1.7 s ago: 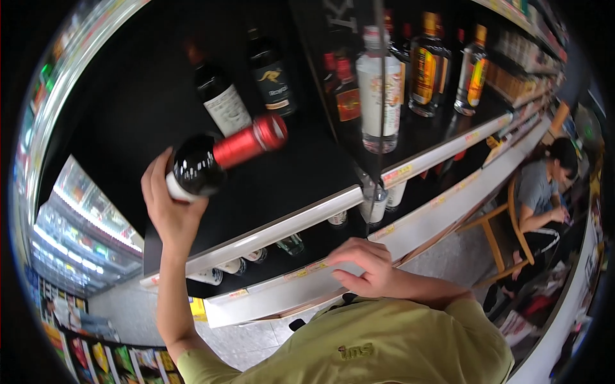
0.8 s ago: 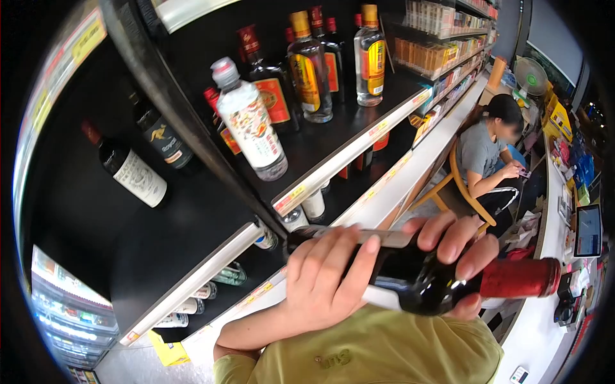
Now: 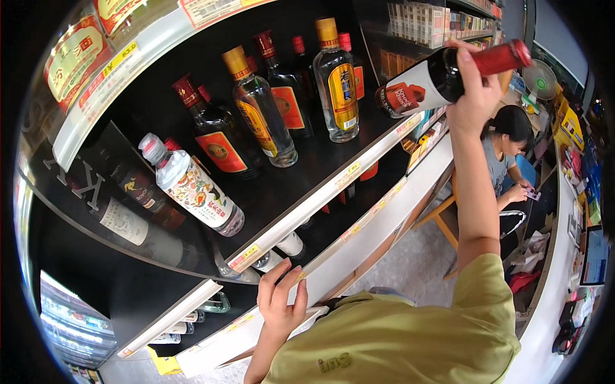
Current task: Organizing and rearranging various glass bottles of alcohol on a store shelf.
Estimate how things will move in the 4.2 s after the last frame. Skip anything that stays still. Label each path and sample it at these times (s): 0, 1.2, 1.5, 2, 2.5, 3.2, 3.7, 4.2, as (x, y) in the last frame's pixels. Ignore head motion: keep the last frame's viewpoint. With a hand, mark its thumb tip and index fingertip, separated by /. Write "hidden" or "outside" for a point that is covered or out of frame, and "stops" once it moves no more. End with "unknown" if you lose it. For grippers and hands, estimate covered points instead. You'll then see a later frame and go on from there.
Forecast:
red-capped wine bottle with red and white label: (440, 79) (389, 67) (380, 66) (375, 61) (373, 64) (364, 62) (360, 60) (366, 54)
left hand: (302, 282)/(298, 272) (312, 273)/(309, 260) (311, 272)/(308, 259) (306, 273)/(302, 261) (307, 272)/(304, 259) (312, 275)/(308, 262) stops
right hand: (462, 54)/(459, 46) (389, 24)/(388, 26) (373, 22)/(373, 23) (362, 17)/(368, 25) (358, 15)/(363, 22) (349, 15)/(353, 22) (346, 15)/(353, 20) (387, 42)/(395, 31)

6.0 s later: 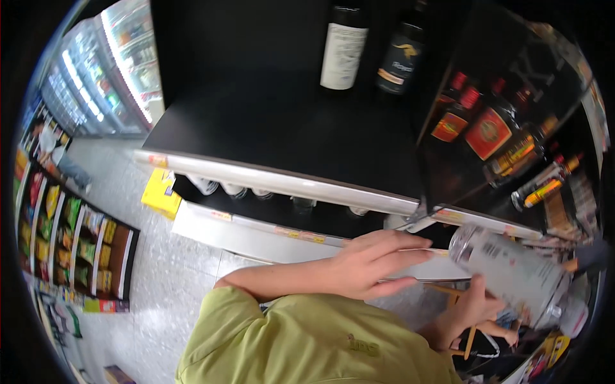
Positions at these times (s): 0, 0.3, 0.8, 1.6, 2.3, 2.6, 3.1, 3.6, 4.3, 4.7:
clear plastic bottle with colorful white label: (514, 276) (449, 279) (339, 100) (199, 51) (188, 51) stops
Greatwall wine bottle with white label: (344, 46) (344, 46) (344, 46) (344, 46) (344, 46) (344, 46) (336, 37) (330, 38) (339, 122) (453, 330)
left hand: (406, 277)/(424, 249) (400, 309)/(423, 223) (310, 163)/(278, 76) (212, 55)/(198, 51) (199, 57)/(192, 55) (222, 58)/(202, 49) (357, 56)/(313, 33) (345, 61)/(316, 34) (290, 135)/(300, 57) (409, 326)/(446, 279)
right hand: (477, 253)/(507, 237) (394, 295)/(425, 250) (347, 230)/(385, 179) (414, 265)/(423, 249) (401, 266)/(407, 253) (394, 267)/(402, 255) (401, 283)/(406, 274) (415, 284)/(422, 274) (335, 273)/(378, 219) (424, 377)/(450, 240)

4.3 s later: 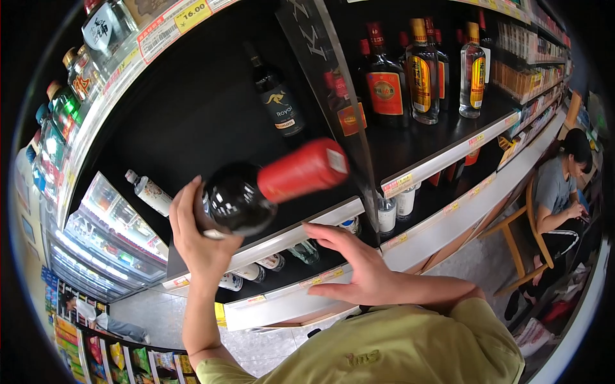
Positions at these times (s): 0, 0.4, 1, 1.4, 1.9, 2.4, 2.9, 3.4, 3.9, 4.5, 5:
Greatwall wine bottle with white label: (240, 199) (383, 280) (533, 188) (486, 118) (437, 102) (410, 94) (384, 95) (361, 99) (358, 100) stops
left hand: (231, 221)/(197, 182) (354, 299)/(323, 252) (488, 226)/(485, 162) (437, 198)/(411, 161) (417, 194)/(394, 169) (425, 185)/(390, 154) (426, 189)/(400, 155) (426, 192)/(406, 157) (423, 196)/(407, 159) unknown
right hand: (310, 288)/(310, 236) (384, 338)/(355, 217) (499, 228)/(486, 160) (484, 133)/(475, 97) (430, 96)/(424, 80) (397, 86)/(396, 68) (365, 97)/(369, 74) (340, 104)/(350, 78) (334, 106)/(349, 76) (366, 128)/(368, 96) (434, 132)/(437, 109)

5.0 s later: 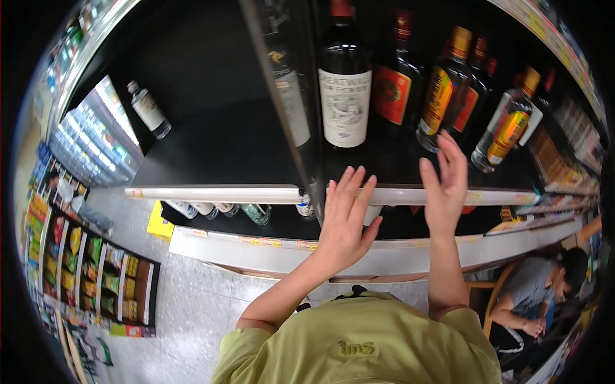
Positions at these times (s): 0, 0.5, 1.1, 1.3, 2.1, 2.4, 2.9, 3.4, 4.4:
clear liquor bottle with gold cap and yellow label: (443, 96) (443, 96) (446, 98) (447, 98) (500, 186) (420, 254) (237, 207) (168, 110) (138, 126)
left hand: (374, 220)/(374, 178) (357, 227)/(364, 212) (360, 234)/(366, 218) (361, 235)/(369, 220) (382, 240)/(382, 214) (376, 264)/(372, 210) (243, 193)/(200, 143) (182, 143)/(157, 114) (151, 133)/(143, 125)
right hand: (424, 162)/(441, 139) (447, 166)/(461, 148) (438, 108)/(465, 95) (431, 107)/(454, 95) (484, 188)/(509, 174) (393, 264)/(420, 192) (231, 228)/(253, 130) (248, 180)/(258, 135) (249, 197)/(255, 167)

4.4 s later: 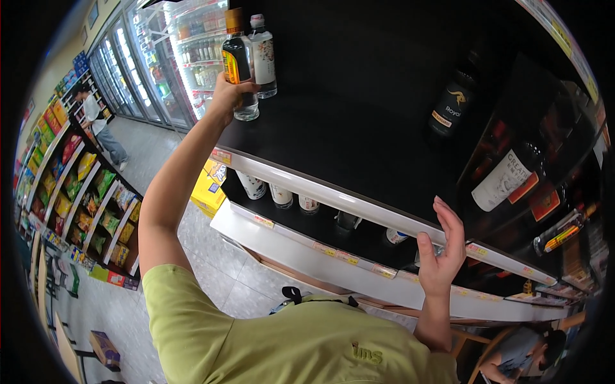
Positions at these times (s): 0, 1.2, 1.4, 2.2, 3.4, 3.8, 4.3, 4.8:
left hand: (258, 89)/(246, 73) (246, 84)/(234, 76) (243, 83)/(218, 73) (332, 201)/(331, 177) (342, 214)/(339, 181) (343, 214)/(340, 180) (339, 212)/(335, 180) (338, 211)/(336, 179)
right hand: (418, 232)/(439, 207) (401, 261)/(426, 241) (407, 264)/(432, 246) (510, 219)/(525, 216) (508, 190)/(520, 191) (505, 191)/(520, 189) (503, 189)/(514, 186) (510, 196)/(521, 191)

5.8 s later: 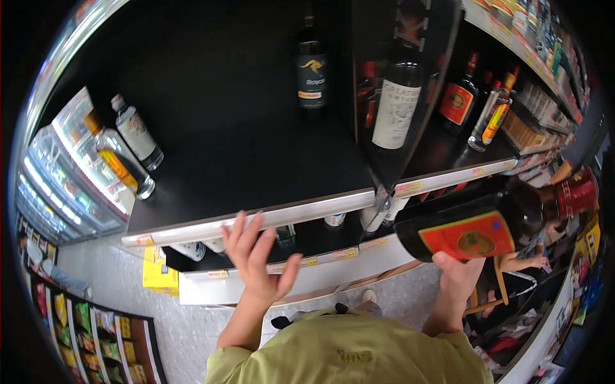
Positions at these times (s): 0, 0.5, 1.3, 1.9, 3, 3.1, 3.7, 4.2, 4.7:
dark flat liquor bottle with red label: (476, 228) (354, 200) (190, 119) (180, 116) stops
left hand: (296, 253)/(269, 227) (337, 265)/(288, 139) (199, 114)/(189, 108) (183, 108)/(173, 109) (209, 184)/(197, 163) (219, 189)/(207, 171) (221, 190)/(218, 181) stops
right hand: (432, 257)/(458, 217) (316, 231)/(321, 181) (291, 168)/(303, 138) (292, 172)/(301, 150) (291, 175)/(298, 159) (302, 178)/(309, 159) (452, 127)/(470, 122) (448, 112)/(474, 112) (445, 112)/(468, 116)

